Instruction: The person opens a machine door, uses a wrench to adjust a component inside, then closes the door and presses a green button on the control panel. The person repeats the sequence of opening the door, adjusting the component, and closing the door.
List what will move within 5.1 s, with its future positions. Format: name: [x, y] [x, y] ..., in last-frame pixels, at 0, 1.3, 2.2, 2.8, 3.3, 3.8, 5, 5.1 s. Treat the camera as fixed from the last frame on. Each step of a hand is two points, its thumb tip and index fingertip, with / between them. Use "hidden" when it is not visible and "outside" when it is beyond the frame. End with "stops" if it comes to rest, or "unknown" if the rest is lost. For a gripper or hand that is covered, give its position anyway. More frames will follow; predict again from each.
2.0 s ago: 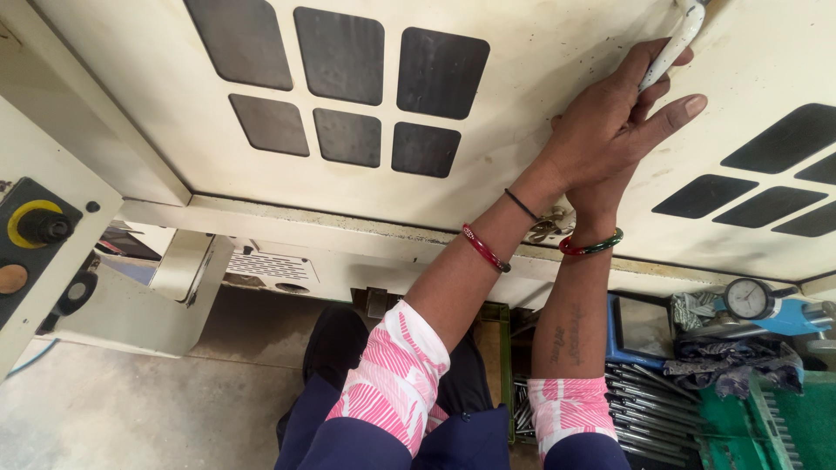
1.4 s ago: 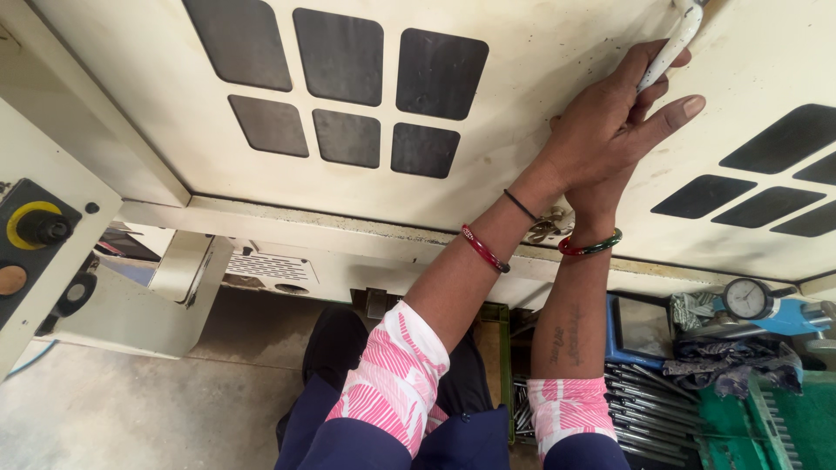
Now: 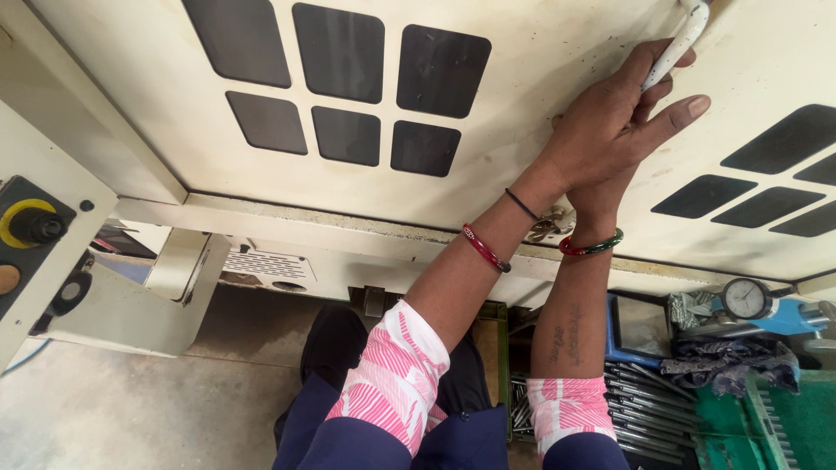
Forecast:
right hand: [557, 122]/[616, 93] [555, 123]/[613, 95] [552, 125]/[602, 95] [551, 124]/[596, 100] [551, 124]/[600, 97] [551, 124]/[594, 100] [550, 126]/[614, 89] [550, 125]/[612, 90]

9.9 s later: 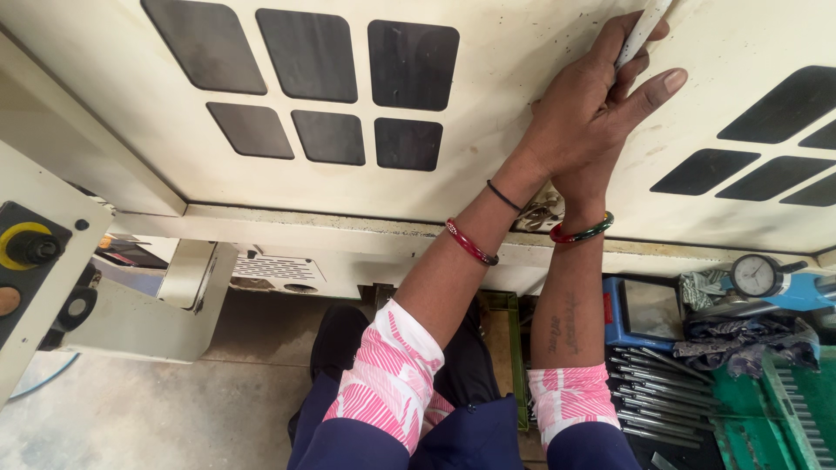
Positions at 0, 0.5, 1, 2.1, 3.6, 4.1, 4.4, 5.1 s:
left hand: [676, 85]/[656, 28] [677, 86]/[656, 23] [676, 86]/[655, 15] [674, 87]/[649, 11] [678, 87]/[658, 14] [681, 89]/[661, 19] stops
right hand: [539, 110]/[591, 76] [542, 108]/[598, 71] [540, 108]/[592, 76] [535, 108]/[612, 66] [536, 110]/[614, 67] [540, 111]/[600, 75] stops

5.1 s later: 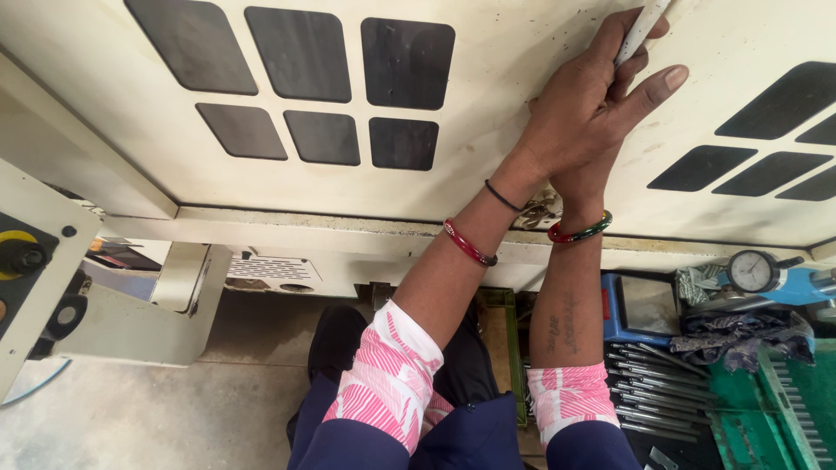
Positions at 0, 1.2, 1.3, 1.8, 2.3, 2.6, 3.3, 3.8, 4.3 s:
cream sliding machine door with windows: [406, 64] [407, 63] [408, 65] [409, 66] [394, 69] [318, 62] [53, 52] [10, 37] outside
slim steel rod: hidden hidden hidden hidden hidden hidden [427, 149] [384, 89] [325, 50]
left hand: [678, 84]/[657, 19] [679, 85]/[659, 18] [680, 85]/[658, 26] [681, 85]/[659, 29] [656, 77]/[628, 48] [581, 88]/[542, 54] [247, 53]/[238, 78] [109, 37]/[107, 55] [94, 44]/[45, 39]
right hand: [536, 108]/[600, 69] [536, 110]/[594, 74] [536, 110]/[594, 74] [536, 111]/[589, 78] [533, 118]/[560, 87] [478, 138]/[485, 107] [455, 133]/[465, 128] [391, 87]/[420, 68] outside/[372, 31]

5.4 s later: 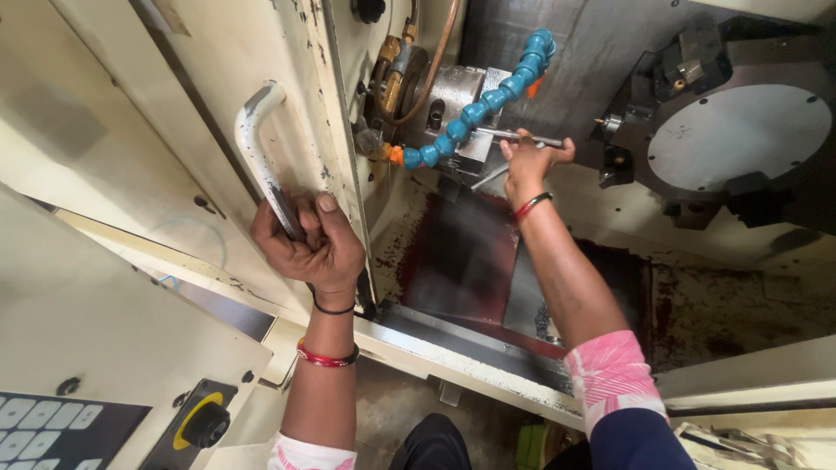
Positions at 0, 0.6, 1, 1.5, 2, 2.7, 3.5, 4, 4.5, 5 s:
cream sliding machine door with windows: [248, 154] [254, 150] [250, 152] [250, 152] [246, 184] [272, 247] [395, 262] [547, 322] [689, 354] [687, 348]
slim steel rod: [520, 137] [511, 132] [508, 134] [508, 132] [486, 138] [486, 138] hidden hidden hidden hidden
slim steel rod: [495, 175] [482, 195] [482, 211] [484, 214] [491, 241] hidden hidden outside outside outside
left hand: [322, 197]/[279, 191] [326, 195]/[284, 189] [323, 199]/[280, 194] [323, 200]/[280, 196] [315, 200]/[280, 196] [336, 204]/[327, 202] [636, 331]/[612, 302] outside outside outside
right hand: [522, 135]/[559, 136] [504, 149]/[535, 136] [497, 165]/[529, 141] [499, 164]/[529, 140] [483, 177]/[488, 161] [245, 449]/[221, 430] [397, 393]/[399, 374] outside outside outside

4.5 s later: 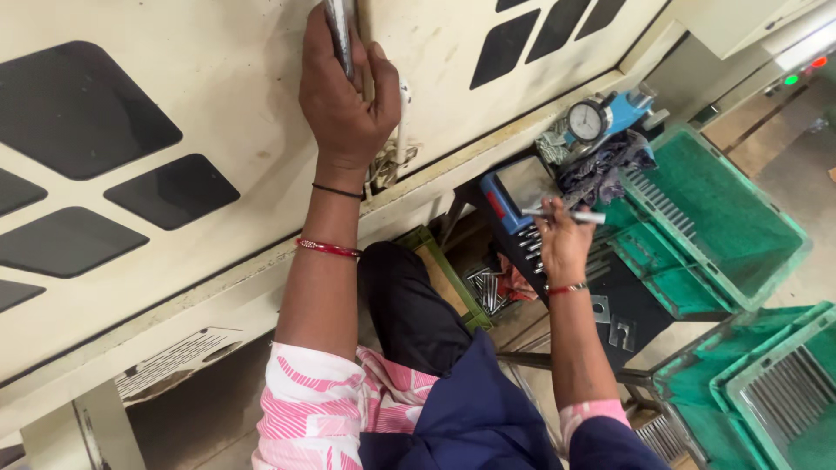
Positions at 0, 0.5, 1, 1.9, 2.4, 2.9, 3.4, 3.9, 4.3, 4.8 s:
cream sliding machine door with windows: [76, 111] [86, 109] [90, 110] [85, 109] [83, 108] [85, 108] [160, 125] [184, 126] stops
slim steel rod: [564, 215] [546, 173] [547, 177] [550, 163] [550, 162] [551, 161] [649, 171] [729, 238] hidden hidden
right hand: [559, 211]/[576, 204] [526, 187]/[537, 174] [520, 196]/[529, 188] [528, 180]/[537, 172] [528, 177]/[537, 171] [527, 176]/[538, 169] [625, 170]/[629, 168] [700, 235]/[698, 243] [667, 246]/[682, 256] [667, 220]/[678, 209]

